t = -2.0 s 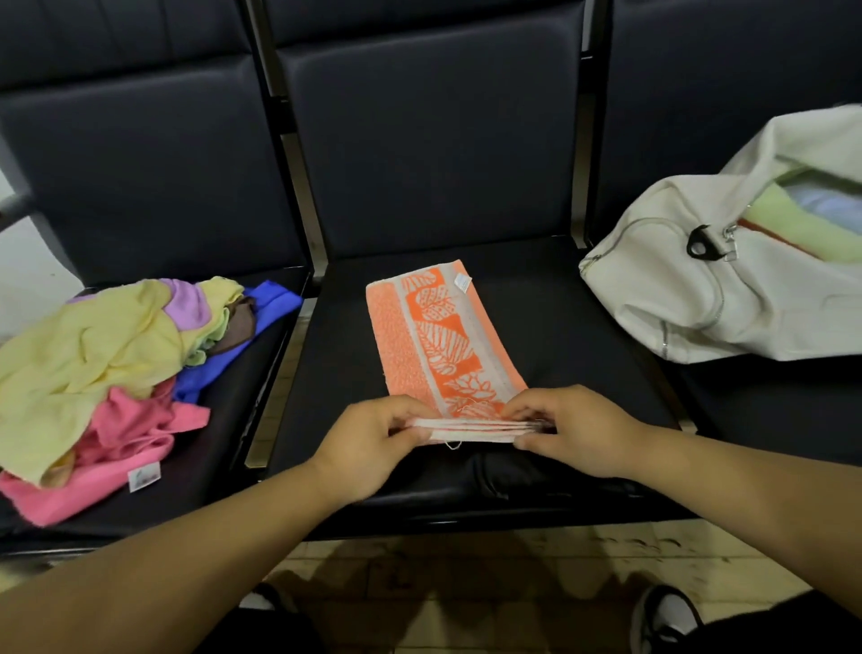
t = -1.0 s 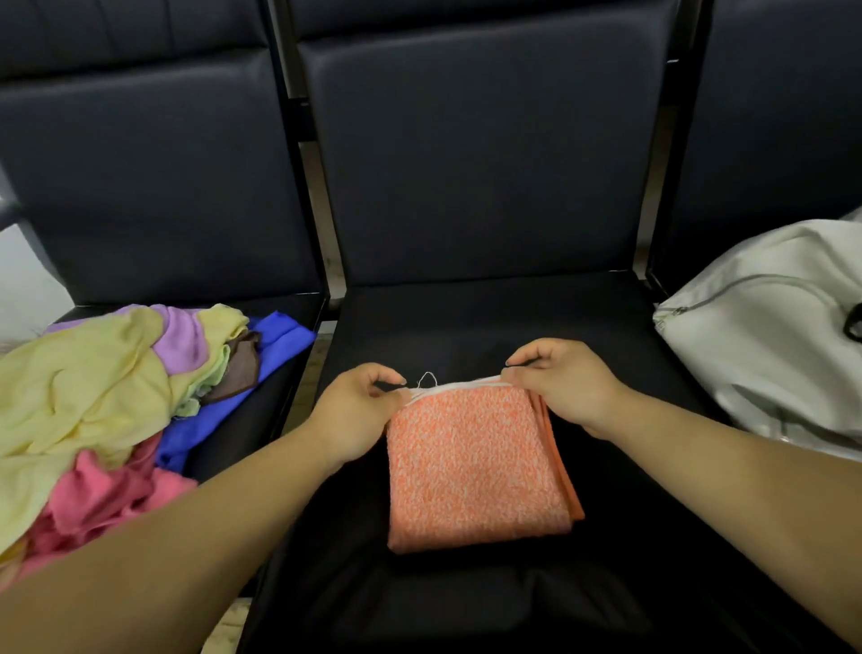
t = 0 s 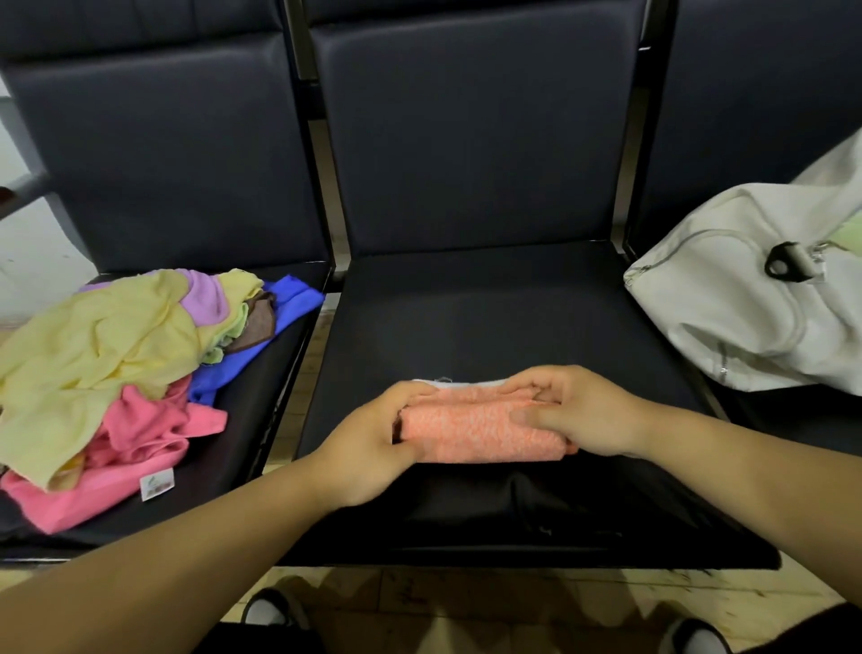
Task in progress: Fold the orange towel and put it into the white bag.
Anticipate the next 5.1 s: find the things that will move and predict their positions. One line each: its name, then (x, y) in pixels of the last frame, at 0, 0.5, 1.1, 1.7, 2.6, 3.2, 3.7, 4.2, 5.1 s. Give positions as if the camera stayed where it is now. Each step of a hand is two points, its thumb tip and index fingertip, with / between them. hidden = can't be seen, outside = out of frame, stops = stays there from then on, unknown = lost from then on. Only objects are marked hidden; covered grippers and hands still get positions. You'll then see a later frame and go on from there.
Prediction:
orange patterned towel: (482, 426) (478, 410) (484, 414) (507, 434) (661, 385) outside outside (843, 232) (813, 238)
white zippered bag: (765, 286) (765, 286) (765, 286) (765, 286) (765, 286) (850, 304) (838, 310) outside outside
left hand: (423, 444)/(440, 391) (420, 401)/(426, 374) (440, 399)/(444, 393) (447, 424)/(466, 396) (564, 367)/(594, 326) outside (797, 176)/(816, 140) (823, 163)/(859, 97) (818, 199)/(840, 132)
right hand: (511, 416)/(498, 397) (511, 396)/(508, 353) (498, 415)/(480, 398) (505, 435)/(485, 422) (667, 396)/(636, 346) outside outside (821, 231)/(791, 198) (796, 244)/(779, 220)

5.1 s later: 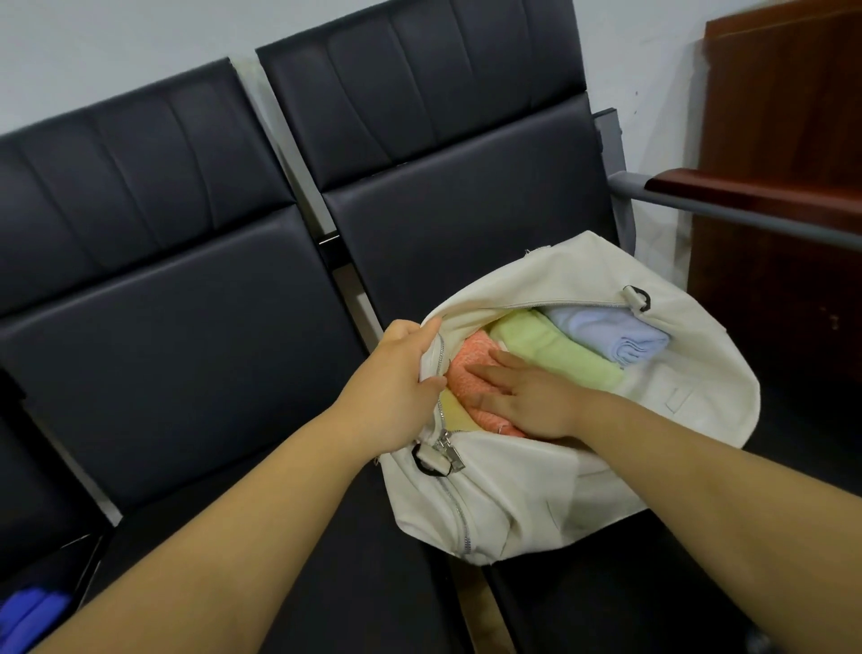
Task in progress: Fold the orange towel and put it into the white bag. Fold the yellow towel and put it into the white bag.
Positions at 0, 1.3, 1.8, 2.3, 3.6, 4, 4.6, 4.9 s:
orange patterned towel: (481, 383) hidden hidden hidden (476, 417) stops
yellow towel: outside outside outside outside (244, 653) outside outside outside
white zippered bag: (566, 411) hidden hidden hidden (437, 461) stops
left hand: (441, 370)/(435, 307) outside outside outside outside outside (27, 653)/outside outside
right hand: (468, 395)/(465, 363) outside outside outside outside/(307, 633) outside/(250, 643) outside outside

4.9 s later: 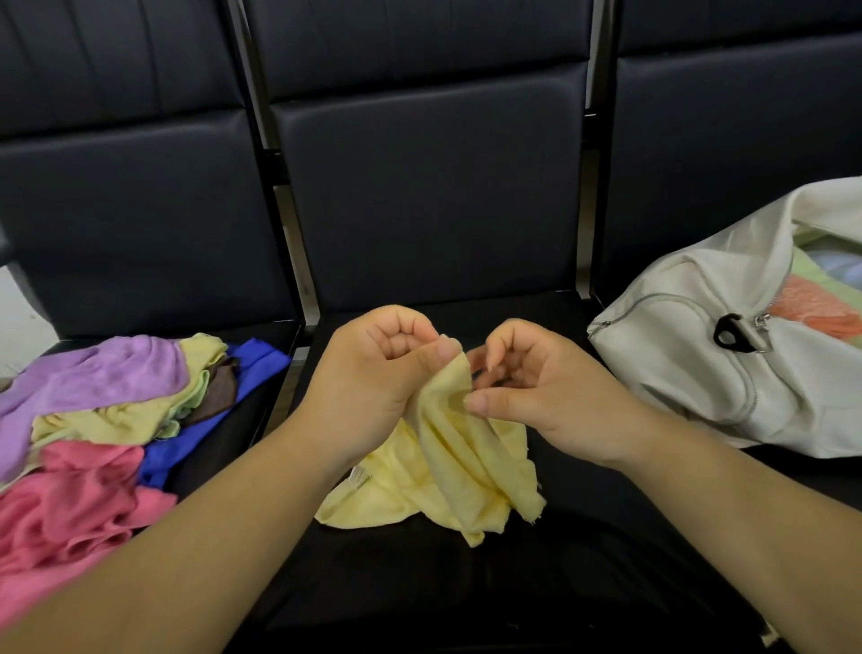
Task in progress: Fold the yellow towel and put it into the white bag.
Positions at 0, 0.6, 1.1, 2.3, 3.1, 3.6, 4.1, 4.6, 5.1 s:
yellow towel: (442, 456) (464, 443) (478, 431) (433, 485) (436, 494) (319, 496) hidden hidden (418, 415)
left hand: (454, 345)/(442, 345) (464, 384)/(462, 330) (458, 379)/(461, 368) (435, 405)/(452, 405) (378, 333)/(407, 317) (215, 139)/(281, 159) (209, 238)/(259, 236) (290, 259)/(341, 238) outside
right hand: (465, 405)/(485, 375) (479, 384)/(491, 356) (536, 341)/(526, 317) (496, 480)/(480, 451) (482, 436)/(476, 427) (379, 143)/(361, 116) outside outside (555, 235)/(536, 195)

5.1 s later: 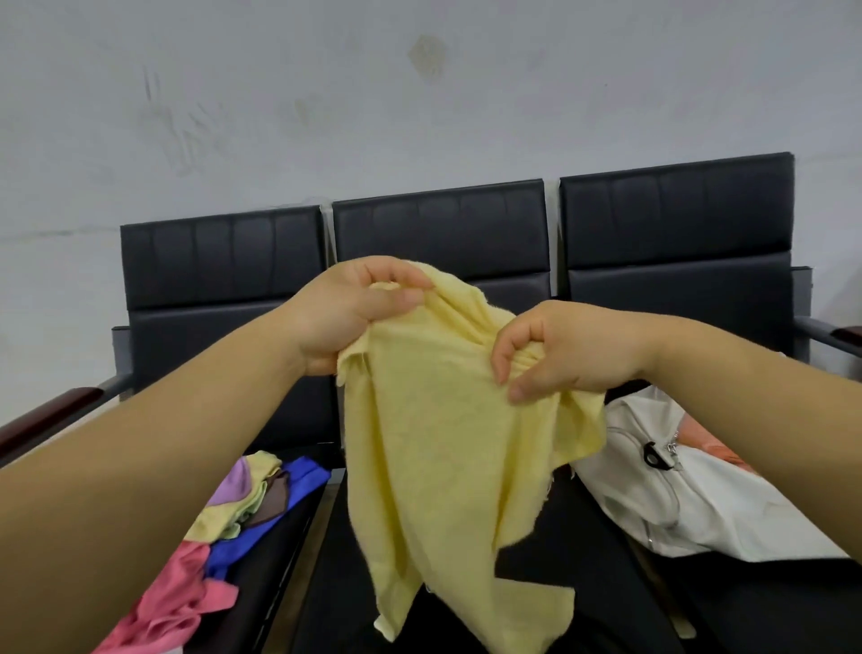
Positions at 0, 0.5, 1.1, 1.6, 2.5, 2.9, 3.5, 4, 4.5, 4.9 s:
yellow towel: (458, 445) (470, 434) (443, 437) (438, 306) (456, 544) (455, 591) (458, 594) (458, 595) stops
left hand: (424, 302)/(435, 291) (416, 321)/(438, 318) (390, 357)/(404, 344) (381, 239)/(397, 222) (417, 558)/(430, 543) (392, 557)/(416, 530) (377, 519)/(374, 514) (369, 518)/(372, 511) (358, 527)/(362, 519) (352, 528)/(355, 525)
right hand: (503, 398)/(494, 384) (497, 357)/(495, 344) (500, 352)/(476, 342) (485, 229)/(466, 218) (510, 553)/(490, 539) (523, 562)/(500, 518) (517, 504)/(531, 514) (513, 499)/(545, 522) (517, 534)/(510, 518) (502, 531)/(526, 545)

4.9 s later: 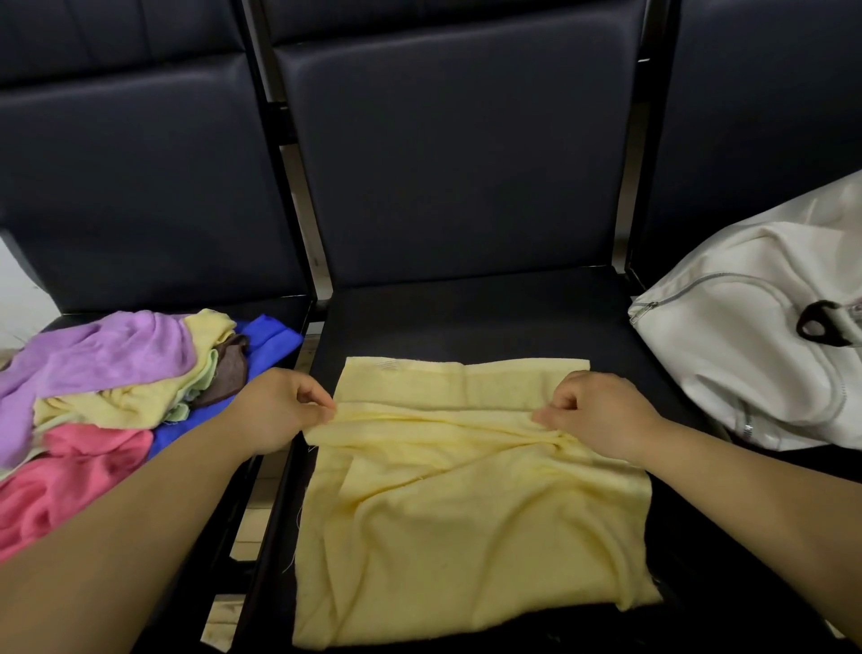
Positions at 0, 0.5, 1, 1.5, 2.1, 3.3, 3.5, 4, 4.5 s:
yellow towel: (474, 496) (474, 497) (472, 484) (474, 483) (458, 434) (447, 437) (449, 419) stops
left hand: (331, 411)/(334, 408) (330, 399)/(334, 390) (357, 358)/(365, 358) (360, 360)/(360, 358) (288, 301)/(291, 293) (299, 420)/(301, 416) (317, 370)/(318, 365) (331, 348)/(325, 337) (312, 343)/(309, 330)
right hand: (534, 412)/(565, 428) (557, 418)/(550, 406) (574, 364)/(567, 357) (574, 366)/(567, 351) (611, 283)/(607, 279) (576, 398)/(569, 387) (559, 352)/(554, 343) (546, 356)/(542, 348) (545, 356)/(543, 350)

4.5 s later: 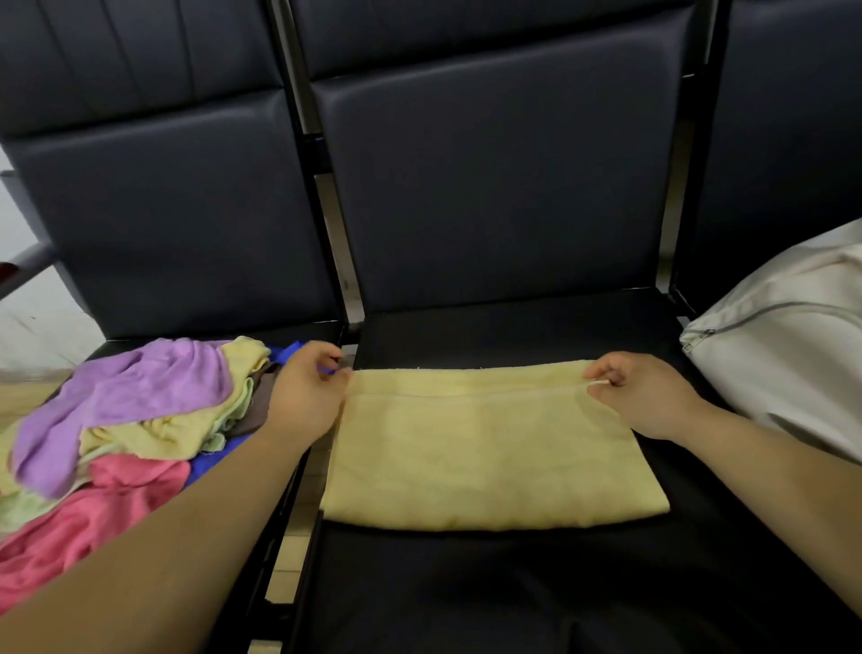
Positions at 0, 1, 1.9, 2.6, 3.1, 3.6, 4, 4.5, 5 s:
yellow towel: (488, 449) (482, 437) (505, 473) (525, 550) (524, 490) (512, 471) (514, 492) (547, 523) (533, 505)
left hand: (347, 372)/(343, 359) (351, 365)/(345, 344) (526, 511)/(515, 454) (469, 650)/(492, 616) (437, 420)/(447, 412) (476, 479)/(485, 456) (456, 564)/(481, 533) (453, 484)/(468, 463) (449, 466)/(461, 446)
right hand: (589, 387)/(586, 380) (589, 364)/(585, 351) (603, 572)/(588, 544) outside/(610, 629) (565, 422)/(554, 397) (548, 506)/(532, 472) (581, 544)/(558, 528) (592, 472)/(582, 466) (572, 474)/(562, 454)

